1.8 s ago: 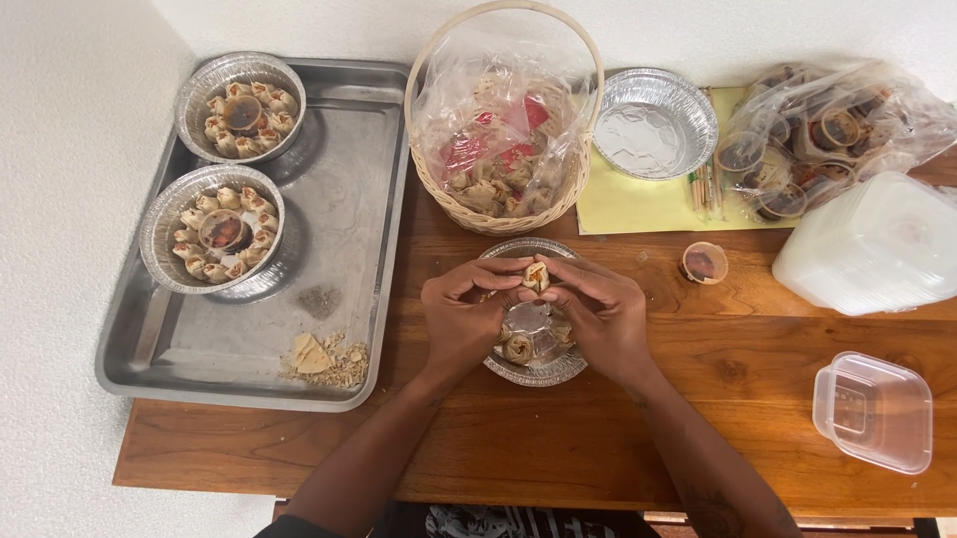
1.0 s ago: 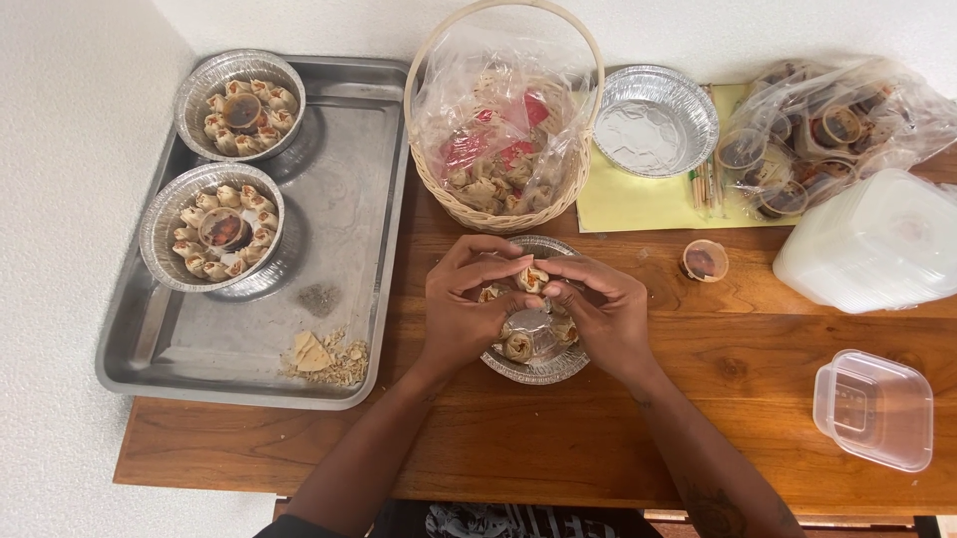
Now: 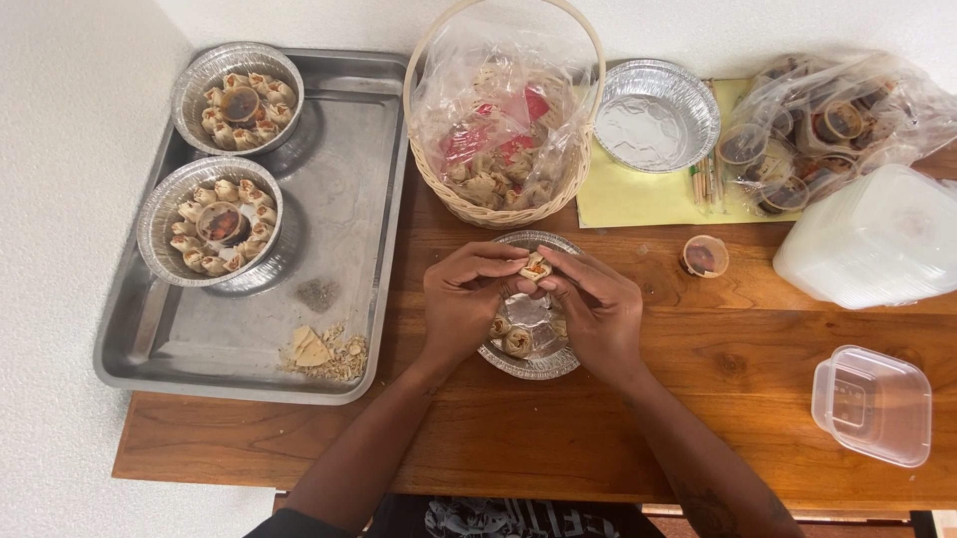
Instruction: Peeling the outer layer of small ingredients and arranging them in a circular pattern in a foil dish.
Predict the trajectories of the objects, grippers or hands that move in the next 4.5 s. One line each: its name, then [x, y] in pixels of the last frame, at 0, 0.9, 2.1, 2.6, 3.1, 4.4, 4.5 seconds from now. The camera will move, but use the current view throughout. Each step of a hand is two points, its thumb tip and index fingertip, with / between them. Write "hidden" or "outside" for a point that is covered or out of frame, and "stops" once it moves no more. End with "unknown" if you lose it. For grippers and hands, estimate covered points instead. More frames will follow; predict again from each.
right hand: [543, 277]/[542, 248] [546, 274]/[548, 248] [526, 286]/[541, 239] [524, 289]/[540, 259] [521, 292]/[530, 267] stops

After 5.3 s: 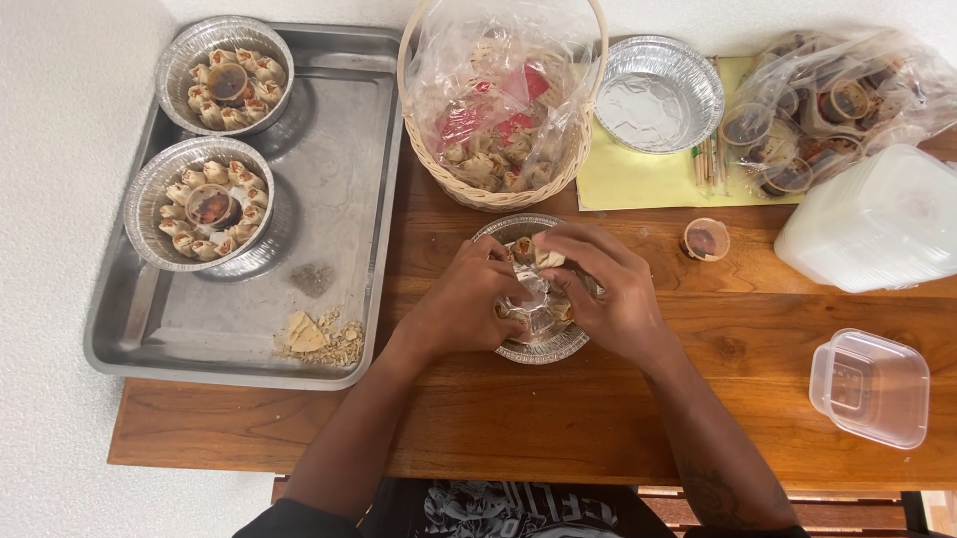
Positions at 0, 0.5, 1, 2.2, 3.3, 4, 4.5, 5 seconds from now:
small dumpling with orange topping: [549, 257] [563, 242] [555, 253] [545, 318] stops
left hand: [525, 338]/[521, 308] [521, 338]/[526, 312] [524, 340]/[527, 315] [526, 343]/[523, 323] [552, 346]/[543, 322] [513, 257]/[517, 249] [488, 239]/[490, 227] [492, 243]/[495, 236]
right hand: [544, 268]/[539, 239] [579, 241]/[557, 215] [543, 274]/[550, 227] [539, 343]/[540, 316] [559, 319]/[561, 305] [563, 288]/[564, 272] [551, 276]/[561, 258] [544, 264]/[549, 248]

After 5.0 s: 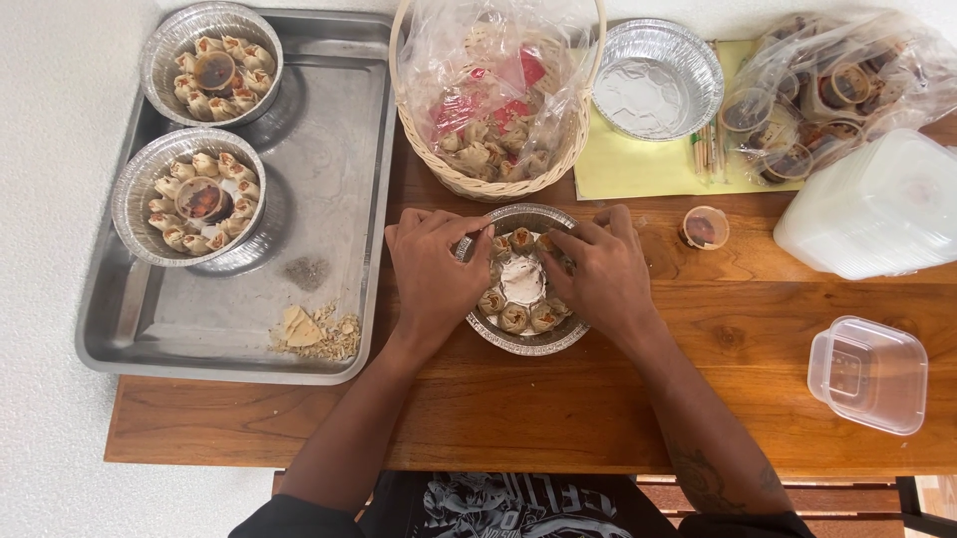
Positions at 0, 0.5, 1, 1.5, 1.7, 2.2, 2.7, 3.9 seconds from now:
left hand: [489, 234]/[492, 227] [502, 251]/[505, 243] [502, 267]/[500, 247] [498, 278]/[502, 262] [486, 267]/[502, 268] [487, 294]/[494, 291] [498, 312]/[497, 297] [452, 222]/[463, 213]
right hand: [542, 255]/[547, 238] [560, 271]/[568, 256] [554, 274]/[563, 259] [556, 303]/[564, 289] [545, 302]/[551, 297] [522, 324]/[524, 306] [516, 320]/[516, 294] [570, 220]/[569, 214]

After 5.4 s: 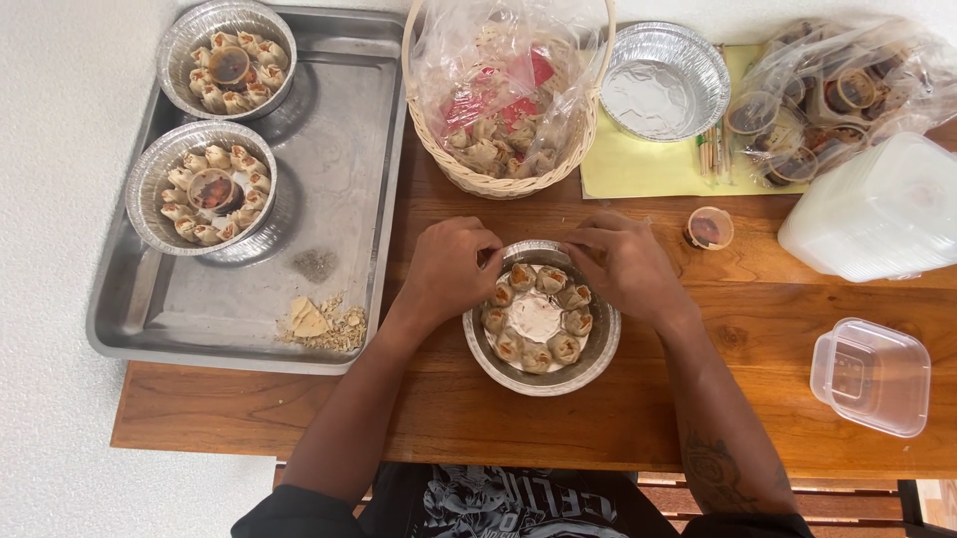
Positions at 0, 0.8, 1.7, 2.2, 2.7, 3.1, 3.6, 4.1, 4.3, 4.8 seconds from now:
round foil dish of dumplings: [541, 318] [552, 336] [551, 334] [554, 332] [552, 327] [553, 329] [547, 289] [551, 311] [552, 312] [554, 318]
left hand: [500, 254]/[501, 255] [521, 268]/[522, 265] [518, 267]/[522, 263] [527, 272]/[534, 262] [512, 240]/[520, 238] [524, 260]/[524, 261] [497, 233]/[498, 234] [500, 254]/[507, 248] [504, 256]/[508, 254] [509, 255]/[510, 256]
right hand: [568, 251]/[562, 244] [548, 265]/[542, 263] [552, 264]/[550, 256] [558, 268]/[552, 258] [558, 245]/[554, 237] [562, 246]/[560, 244] [579, 222]/[583, 204] [569, 236]/[563, 232] [562, 237]/[556, 235] [561, 242]/[556, 238]

